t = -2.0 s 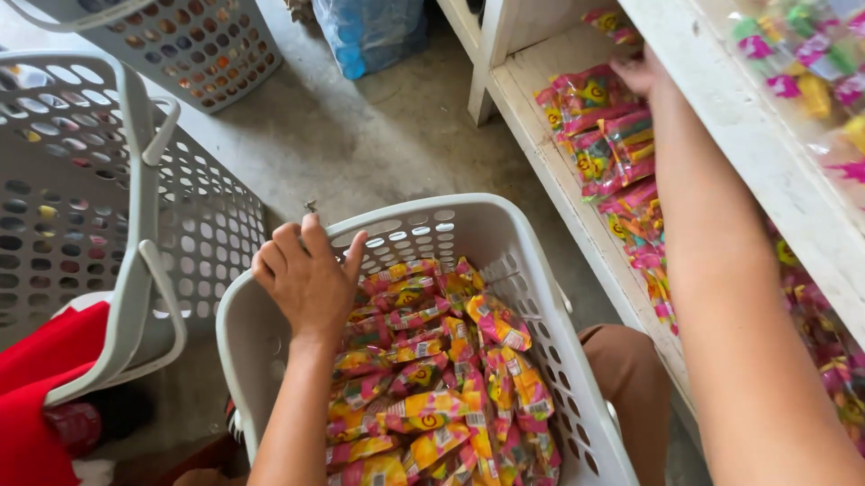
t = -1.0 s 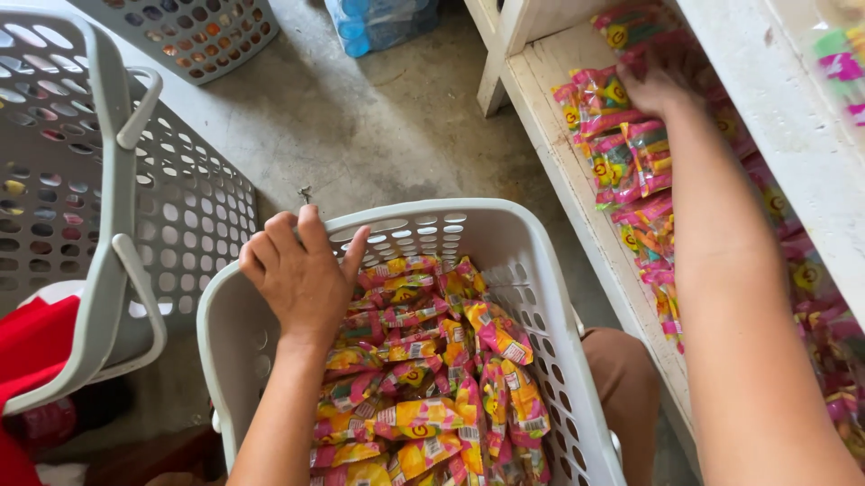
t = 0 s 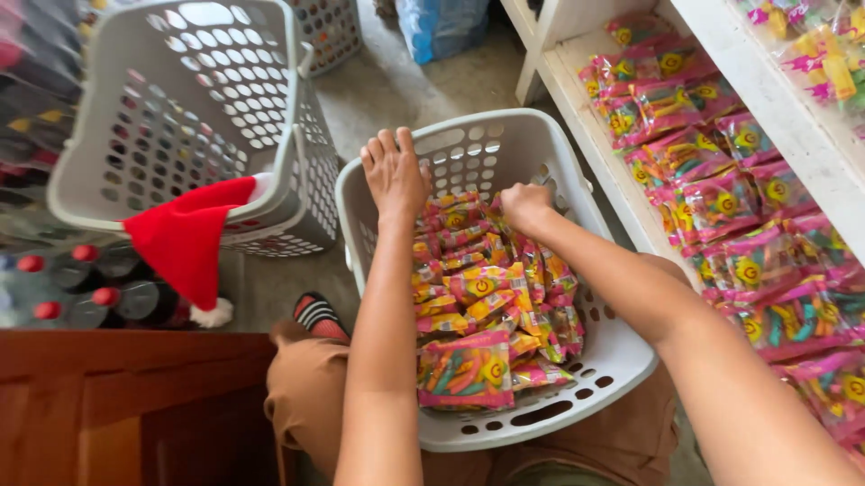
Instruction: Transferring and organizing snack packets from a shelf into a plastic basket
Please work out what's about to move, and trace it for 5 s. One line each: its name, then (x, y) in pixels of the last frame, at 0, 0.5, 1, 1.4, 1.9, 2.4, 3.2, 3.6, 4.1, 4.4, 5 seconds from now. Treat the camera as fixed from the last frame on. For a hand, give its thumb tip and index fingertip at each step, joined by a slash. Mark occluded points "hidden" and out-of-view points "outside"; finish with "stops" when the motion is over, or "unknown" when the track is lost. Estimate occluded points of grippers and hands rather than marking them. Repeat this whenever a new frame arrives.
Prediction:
pink gummy candy packet: (506, 216) (452, 184) (502, 196) (494, 207) (517, 207) (527, 227) (484, 217) (474, 232) (410, 197) (492, 206) (481, 147)
left hand: (426, 171)/(404, 137) (440, 170)/(407, 172) (491, 200)/(482, 173) (465, 169)/(476, 191) (501, 186)/(498, 195) (515, 211)/(493, 243) (496, 202)/(481, 185) (485, 188)/(476, 199) (368, 170)/(388, 198) (462, 167)/(461, 205) (470, 166)/(480, 179)
right hand: (509, 209)/(514, 211) (455, 226)/(455, 212) (490, 195)/(502, 174) (486, 181)/(492, 186) (534, 148)/(524, 174) (540, 148)/(548, 193) (487, 212)/(487, 206) (483, 200)/(481, 220) (527, 155)/(518, 169) (507, 156)/(506, 179) (485, 191)/(492, 170)

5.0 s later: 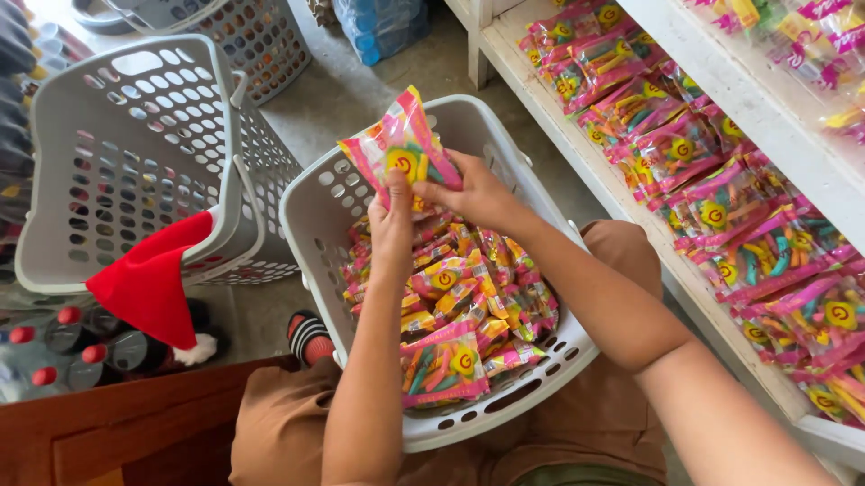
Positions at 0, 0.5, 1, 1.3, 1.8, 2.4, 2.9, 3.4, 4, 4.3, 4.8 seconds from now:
pink gummy candy packet: (401, 151) (425, 173) (442, 151) (539, 56) (534, 10) (524, 14) (516, 16) stops
pink gummy candy packet: hidden hidden hidden hidden hidden hidden hidden (399, 200) (422, 256) (410, 206) (444, 184)
left hand: (392, 173)/(410, 182) (454, 205)/(439, 195) (427, 172)/(377, 141) (357, 138)/(318, 124) (363, 134)/(336, 132) (365, 132)/(338, 128) (358, 132)/(330, 130) (354, 160)/(323, 143) (404, 216)/(376, 185) (424, 206)/(415, 214) (459, 192)/(445, 193)
right hand: (413, 194)/(419, 171) (429, 182)/(437, 160) (445, 158)/(461, 124) (558, 35)/(553, 43) outside (507, 40)/(525, 27) (493, 12)/outside (416, 207)/(427, 196) (431, 236)/(429, 235) (421, 189)/(430, 152) (457, 145)/(467, 181)

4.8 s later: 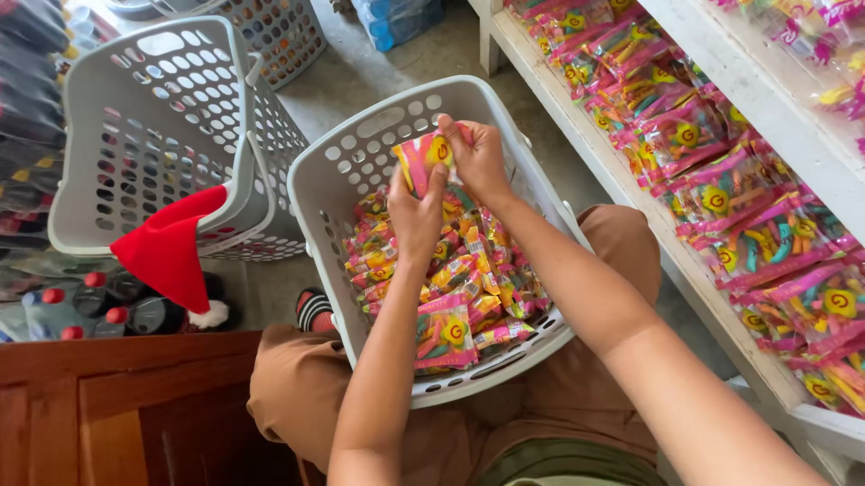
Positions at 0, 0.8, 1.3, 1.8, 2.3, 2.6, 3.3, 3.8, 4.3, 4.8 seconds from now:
pink gummy candy packet: (430, 159) (426, 165) (413, 130) (414, 184) (372, 167) (397, 162) (410, 190) (445, 182) (536, 48) outside
left hand: (443, 167)/(431, 168) (446, 190)/(427, 178) (402, 158)/(413, 175) (376, 160)/(385, 172) (309, 171)/(334, 180) (369, 181)/(336, 152) (399, 163)/(398, 174) (421, 161)/(420, 154) (408, 143)/(392, 125) (430, 151)/(413, 126)
right hand: (442, 121)/(452, 156) (455, 106)/(442, 131) (421, 143)/(430, 137) (414, 183)/(415, 161) (429, 127)/(410, 125) (406, 168)/(408, 143) (413, 162)/(420, 172) (470, 98)/(456, 131) (559, 53)/(557, 55) outside

